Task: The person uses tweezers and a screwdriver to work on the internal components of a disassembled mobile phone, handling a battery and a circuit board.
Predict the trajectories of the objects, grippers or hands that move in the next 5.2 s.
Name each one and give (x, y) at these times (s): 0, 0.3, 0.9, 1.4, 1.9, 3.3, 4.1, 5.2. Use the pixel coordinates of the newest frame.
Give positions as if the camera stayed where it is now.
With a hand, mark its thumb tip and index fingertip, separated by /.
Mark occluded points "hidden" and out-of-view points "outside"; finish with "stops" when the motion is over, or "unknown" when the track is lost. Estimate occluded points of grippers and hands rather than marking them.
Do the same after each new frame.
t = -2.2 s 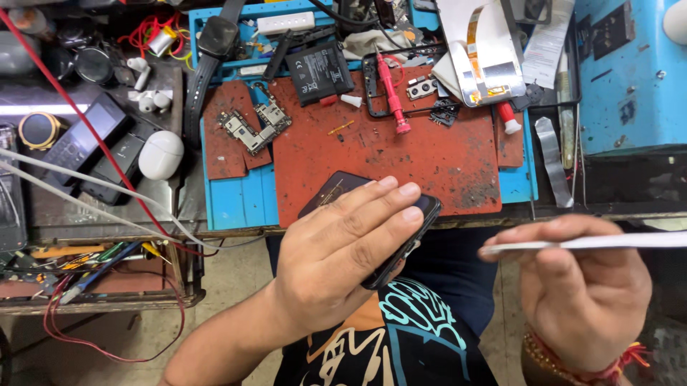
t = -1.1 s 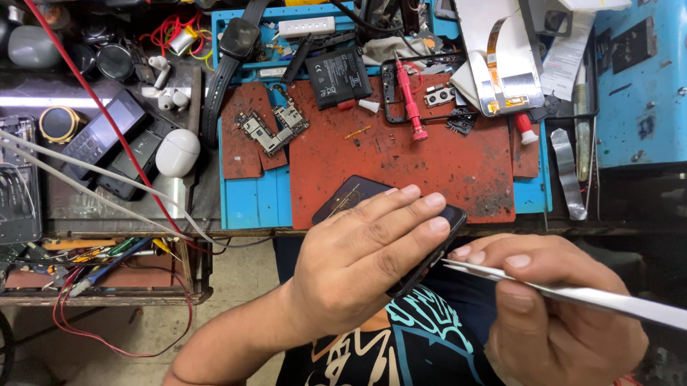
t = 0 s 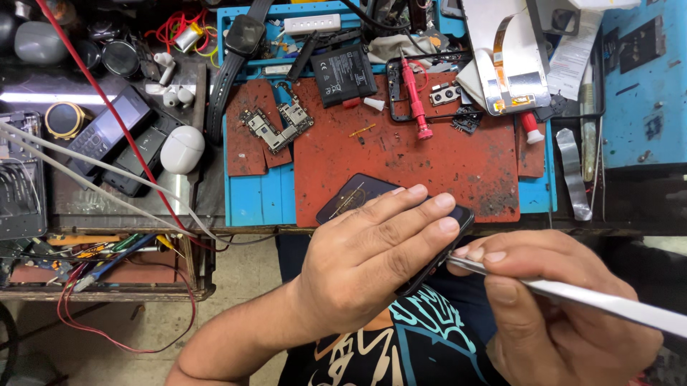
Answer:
steel tweezers: (574, 294) (570, 282) (562, 235) (550, 211) (543, 284) (587, 291) (575, 314) (564, 238)
left hand: (428, 252)/(449, 219) (425, 252)/(449, 218) (415, 255)/(439, 219) (421, 253)/(441, 217) (424, 258)/(434, 214) (426, 256)/(442, 212) (431, 252)/(446, 215) (427, 247)/(442, 210)
right hand: (492, 264)/(496, 254) (493, 261)/(490, 256) (508, 249)/(488, 240) (511, 238)/(483, 230) (507, 264)/(515, 252) (517, 275)/(529, 262) (483, 262)/(501, 245) (502, 249)/(497, 235)

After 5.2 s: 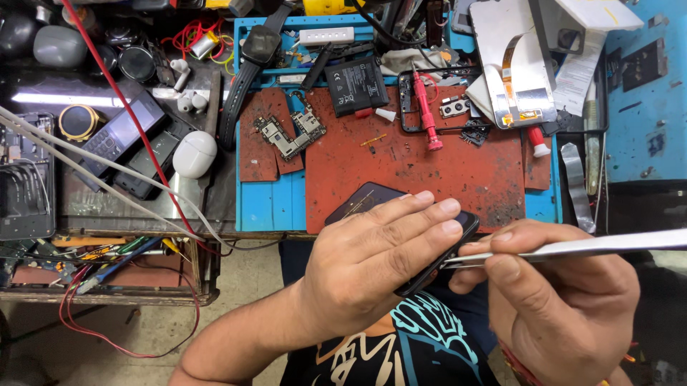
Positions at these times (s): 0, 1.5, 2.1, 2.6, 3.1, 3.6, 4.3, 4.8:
steel tweezers: (569, 250) (473, 281) (472, 282) (606, 280) (579, 299) (570, 303) stops
left hand: (434, 256)/(453, 220) (426, 259)/(439, 215) (429, 257)/(443, 213) (424, 258)/(438, 216) (432, 265)/(451, 232) stops
right hand: (508, 259)/(503, 245) (473, 254)/(463, 247) (481, 269)/(472, 254) (566, 277)/(573, 249) (532, 292)/(608, 251) (502, 282)/(579, 249) (517, 279)/(534, 285) (526, 284)/(540, 281)

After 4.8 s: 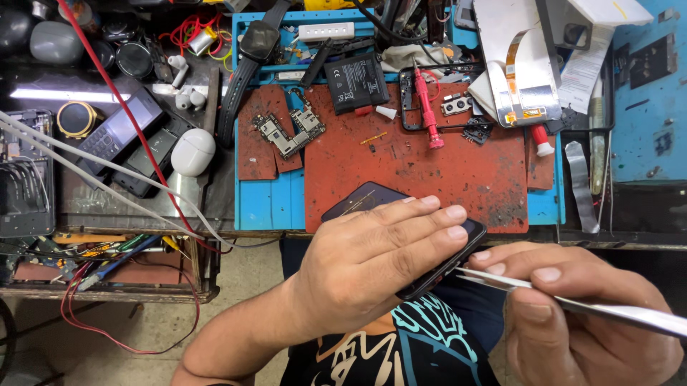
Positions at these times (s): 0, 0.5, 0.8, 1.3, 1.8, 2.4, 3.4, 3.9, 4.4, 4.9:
steel tweezers: (574, 300) (569, 335) (578, 322) (579, 290) (573, 252) (578, 290) (582, 304) (582, 277) (595, 289) (457, 293)
left hand: (437, 257)/(455, 225) (437, 258)/(469, 224) (429, 259)/(462, 224) (427, 258)/(460, 227) (437, 256)/(461, 223) (432, 259)/(454, 220) (438, 263)/(463, 229) (436, 267)/(459, 228) (436, 267)/(451, 227) (427, 263)/(441, 222)
right hand: (530, 283)/(545, 280) (505, 293)/(533, 285) (507, 290)/(527, 273) (515, 279)/(521, 270) (529, 258)/(517, 250) (527, 280)/(537, 268) (507, 285)/(520, 275) (525, 278)/(523, 266) (561, 287)/(565, 266) (460, 275)/(444, 255)

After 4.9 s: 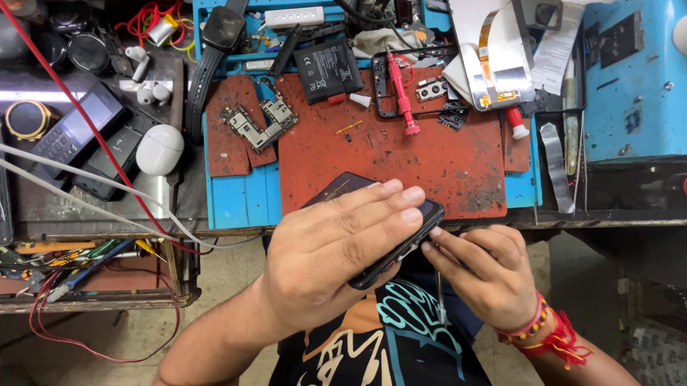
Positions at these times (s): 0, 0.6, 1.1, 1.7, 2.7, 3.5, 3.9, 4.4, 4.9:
black smartphone: (371, 227) (374, 238) (374, 301) (380, 313) (383, 326) (378, 323) (377, 322) (378, 320) (352, 302)
steel tweezers: (440, 281) (580, 285) (562, 295) (491, 291) (487, 316) (475, 314) (479, 321) (478, 320) (497, 301)
left hand: (403, 253)/(412, 211) (404, 265)/(418, 228) (384, 316)/(409, 288) (382, 331)/(402, 308) (393, 337)/(399, 298) (390, 337)/(393, 303) (387, 334)/(391, 302) (387, 333)/(391, 302) (361, 313)/(367, 282)
right hand: (443, 262)/(426, 243) (532, 292)/(529, 258) (536, 318)/(538, 257) (458, 309)/(478, 247) (446, 326)/(462, 283) (427, 321)/(454, 292) (433, 325)/(462, 302) (435, 324)/(465, 300) (477, 306)/(491, 290)

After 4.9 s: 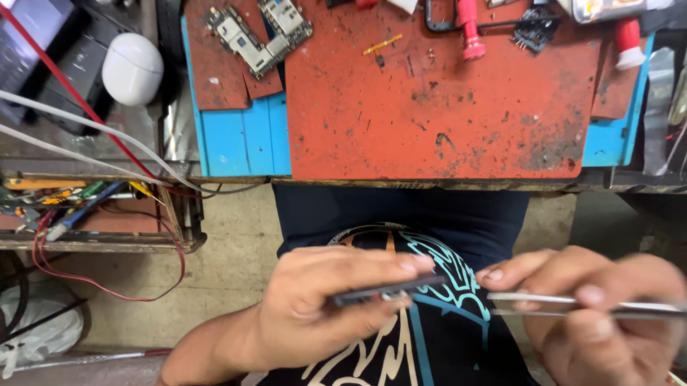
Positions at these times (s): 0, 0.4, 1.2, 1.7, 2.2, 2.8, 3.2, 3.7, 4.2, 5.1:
black smartphone: (386, 292) (396, 262) (387, 253) (417, 315) (381, 306) (392, 308) (381, 306) (369, 282) (344, 314) (354, 236)
steel tweezers: (590, 307) (499, 262) (492, 251) (492, 259) (437, 245) outside outside (672, 240) (541, 243) (511, 98)
left hand: (397, 305)/(409, 269) (384, 232)/(399, 219) (384, 240)/(392, 216) (332, 359)/(417, 219) (364, 294)/(384, 274) (365, 297)/(371, 268) (356, 313)/(359, 270) (374, 303)/(372, 264) (350, 336)/(356, 305) (350, 208)/(340, 176)
right hand: (556, 307)/(584, 291) (443, 295)/(490, 283) (426, 297)/(476, 274) (455, 328)/(497, 287) (414, 317)/(447, 273) (641, 180)/(665, 221) (670, 198)/outside outside/(676, 246) (514, 250)/(526, 230) (578, 133)/(612, 110)

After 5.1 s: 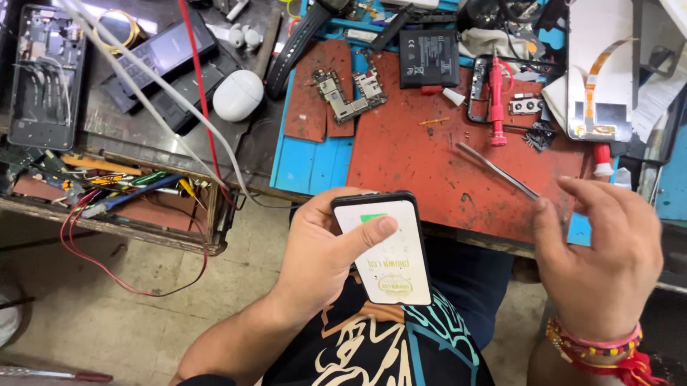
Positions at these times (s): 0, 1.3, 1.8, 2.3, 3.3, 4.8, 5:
black smartphone: (384, 249) (406, 242) (417, 249) (465, 273) (470, 281) (401, 266) (398, 264)
steel tweezers: (502, 174) (521, 179) stops
thin steel tweezers: (623, 206) (623, 206) (623, 206) (623, 206) hidden (652, 265) (600, 216)
phone display panel with orange flex cable: (601, 70) (616, 52) (590, 65) stops
flat metal pry strip: (599, 202) (599, 202) (599, 202) (599, 202) (631, 212) (639, 205) (639, 205)
left hand: (386, 227)/(380, 204) (400, 216)/(395, 194) (409, 220)/(406, 197) (461, 238)/(458, 219) (466, 243)/(462, 226) (396, 250)/(392, 224) (392, 248)/(388, 222)
right hand: (544, 205)/(565, 193) (566, 121)/(638, 77) (600, 250)/(627, 233) (595, 259)/(630, 237) (631, 236)/(678, 230) outside (616, 252)/(631, 253)

